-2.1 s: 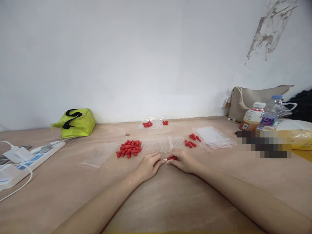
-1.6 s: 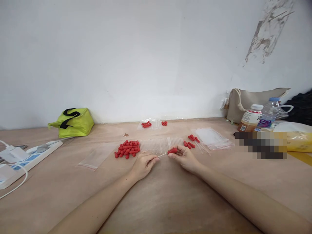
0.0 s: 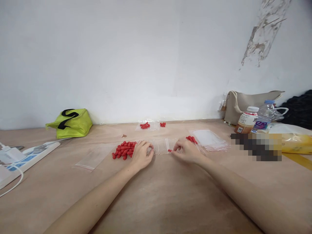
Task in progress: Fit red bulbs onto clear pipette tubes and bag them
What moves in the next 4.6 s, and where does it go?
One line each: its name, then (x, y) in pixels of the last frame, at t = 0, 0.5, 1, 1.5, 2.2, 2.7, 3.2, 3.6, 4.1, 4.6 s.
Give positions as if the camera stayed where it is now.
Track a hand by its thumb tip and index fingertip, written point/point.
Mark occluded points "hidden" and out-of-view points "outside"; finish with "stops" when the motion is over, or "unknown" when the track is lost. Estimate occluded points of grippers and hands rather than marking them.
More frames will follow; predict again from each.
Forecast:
red rubber bulb: (171, 150) (166, 164) (165, 164) (168, 155) (168, 156) (168, 159) (169, 157) (169, 159) (169, 158) (170, 153)
clear pipette tube: hidden (164, 145) (164, 145) (155, 153) (157, 156) (159, 160) (158, 157) (158, 160) (158, 159) (158, 156)
left hand: (153, 150)/(154, 151) (169, 142)/(163, 141) (169, 138)/(166, 140) (153, 156)/(156, 156) (155, 158)/(160, 155) (157, 161)/(161, 159) (156, 160)/(159, 156) (156, 161)/(158, 163) (156, 160)/(158, 163) (157, 159)/(158, 161)
right hand: (174, 152)/(176, 153) (168, 165)/(168, 165) (167, 165)/(168, 165) (169, 157)/(165, 155) (166, 158)/(164, 158) (167, 161)/(164, 161) (166, 159)/(165, 159) (166, 162)/(166, 163) (167, 161)/(164, 159) (167, 156)/(167, 153)

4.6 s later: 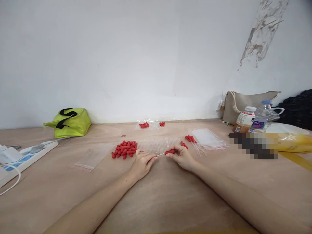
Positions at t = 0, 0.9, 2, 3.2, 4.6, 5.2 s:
red rubber bulb: (170, 152) (189, 137) stops
clear pipette tube: (158, 155) (194, 147) hidden (194, 148) stops
red rubber bulb: (186, 146) (186, 146) (186, 145) (165, 158) (167, 162) (169, 147)
clear pipette tube: hidden hidden (169, 145) (155, 158) (157, 163) (160, 155)
left hand: (157, 158)/(157, 160) (157, 160)/(158, 162) (168, 140)/(166, 139) (154, 159)/(156, 161) (158, 164)/(160, 166) (157, 161)/(159, 162)
right hand: (167, 155)/(166, 152) (186, 137)/(187, 138) (185, 147)/(185, 147) (165, 162)/(161, 159) (164, 164)/(163, 164) (165, 153)/(166, 151)

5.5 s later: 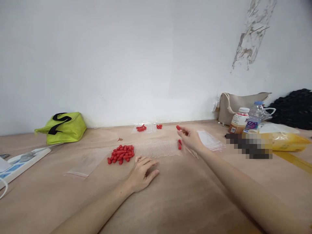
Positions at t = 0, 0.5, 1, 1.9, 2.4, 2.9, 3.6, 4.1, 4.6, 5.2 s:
red rubber bulb: (179, 128) (185, 139) (181, 141) stops
clear pipette tube: (188, 138) (192, 148) (190, 149) (187, 151) stops
red rubber bulb: (179, 146) (179, 146) (180, 146) (165, 160) (165, 161) (166, 161) (166, 165) (163, 160) (166, 159) (167, 160)
clear pipette tube: hidden hidden hidden hidden (153, 150) (156, 174) (154, 207) hidden hidden (151, 151)
left hand: (158, 171)/(160, 164) (156, 170)/(159, 170) (155, 169)/(156, 171) (153, 152)/(151, 140) (157, 150)/(152, 141) (157, 161)/(153, 154) (172, 231)/(167, 224) unknown
right hand: (178, 134)/(176, 131) (184, 139)/(187, 141) (180, 144)/(184, 147) (167, 162)/(170, 165) (167, 162)/(170, 165) (168, 162)/(170, 165) (169, 165)/(169, 165) (167, 164)/(167, 164) (169, 162)/(169, 163) (169, 164)/(167, 163)

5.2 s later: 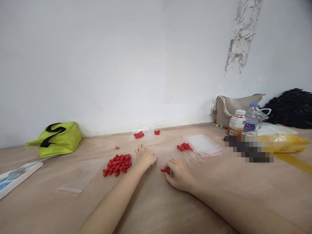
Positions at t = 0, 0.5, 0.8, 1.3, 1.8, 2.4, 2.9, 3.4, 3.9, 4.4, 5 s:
red rubber bulb: (165, 170) (165, 166) (163, 167) (156, 172) (158, 173) (158, 176) (160, 171) (175, 155) (184, 145) stops
clear pipette tube: (149, 159) (152, 155) (146, 172) (148, 172) (150, 173) (150, 176) (151, 173) (176, 162) (193, 155) hidden hidden
left hand: (154, 154)/(149, 153) (151, 155)/(151, 157) (144, 173)/(147, 174) (146, 174)/(149, 175) (147, 174)/(151, 178) (150, 177)/(152, 182) (148, 176)/(151, 173) (154, 182)/(157, 175) (152, 180)/(156, 180) (152, 181)/(157, 180) (127, 155)/(125, 156)
right hand: (169, 173)/(166, 173) (167, 168)/(161, 167) (165, 168)/(162, 167) (159, 174)/(156, 173) (157, 174)/(154, 175) (157, 178)/(155, 178) (159, 173)/(157, 172) unknown

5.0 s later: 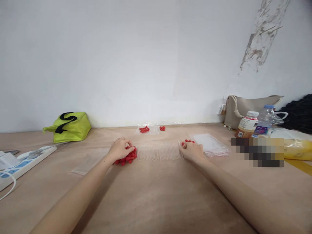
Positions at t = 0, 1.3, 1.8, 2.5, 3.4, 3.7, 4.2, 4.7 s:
red rubber bulb: (129, 149) (153, 169) (153, 163) (155, 170) (156, 162) (192, 133) (194, 143) (194, 144)
clear pipette tube: (181, 151) (167, 157) (163, 164) (164, 169) (166, 165) (200, 143) (201, 152) (202, 154)
left hand: (133, 147)/(130, 148) (156, 168)/(158, 170) (154, 164)/(156, 166) (158, 171)/(158, 174) (151, 167)/(155, 158) (152, 169)/(155, 167) (151, 169)/(154, 169) (151, 169)/(149, 172)
right hand: (182, 147)/(183, 153) (170, 160)/(166, 161) (166, 166)/(163, 167) (167, 168)/(165, 171) (168, 162)/(167, 165) (194, 140)/(195, 144) (192, 145)/(196, 150) (188, 146)/(196, 150)

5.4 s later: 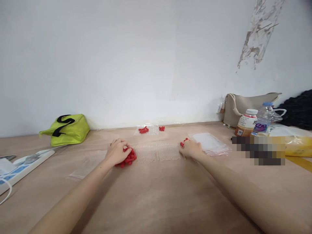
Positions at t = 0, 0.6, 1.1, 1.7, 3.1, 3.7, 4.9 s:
red rubber bulb: (126, 150) (129, 153) (129, 153) (149, 174) (153, 173) (154, 173) (156, 169)
clear pipette tube: (181, 151) (181, 151) (174, 154) (169, 158) (163, 172) (163, 172) (167, 172)
left hand: (131, 149)/(129, 150) (136, 154)/(133, 154) (134, 153)/(130, 154) (147, 179)/(153, 172) (156, 174)/(159, 178) (157, 175)/(157, 178) (154, 172)/(155, 162)
right hand: (182, 148)/(184, 151) (181, 150)/(183, 152) (179, 157)/(178, 159) (176, 160)/(170, 159) (167, 172)/(162, 173) (166, 172)/(165, 175) (170, 172)/(170, 174)

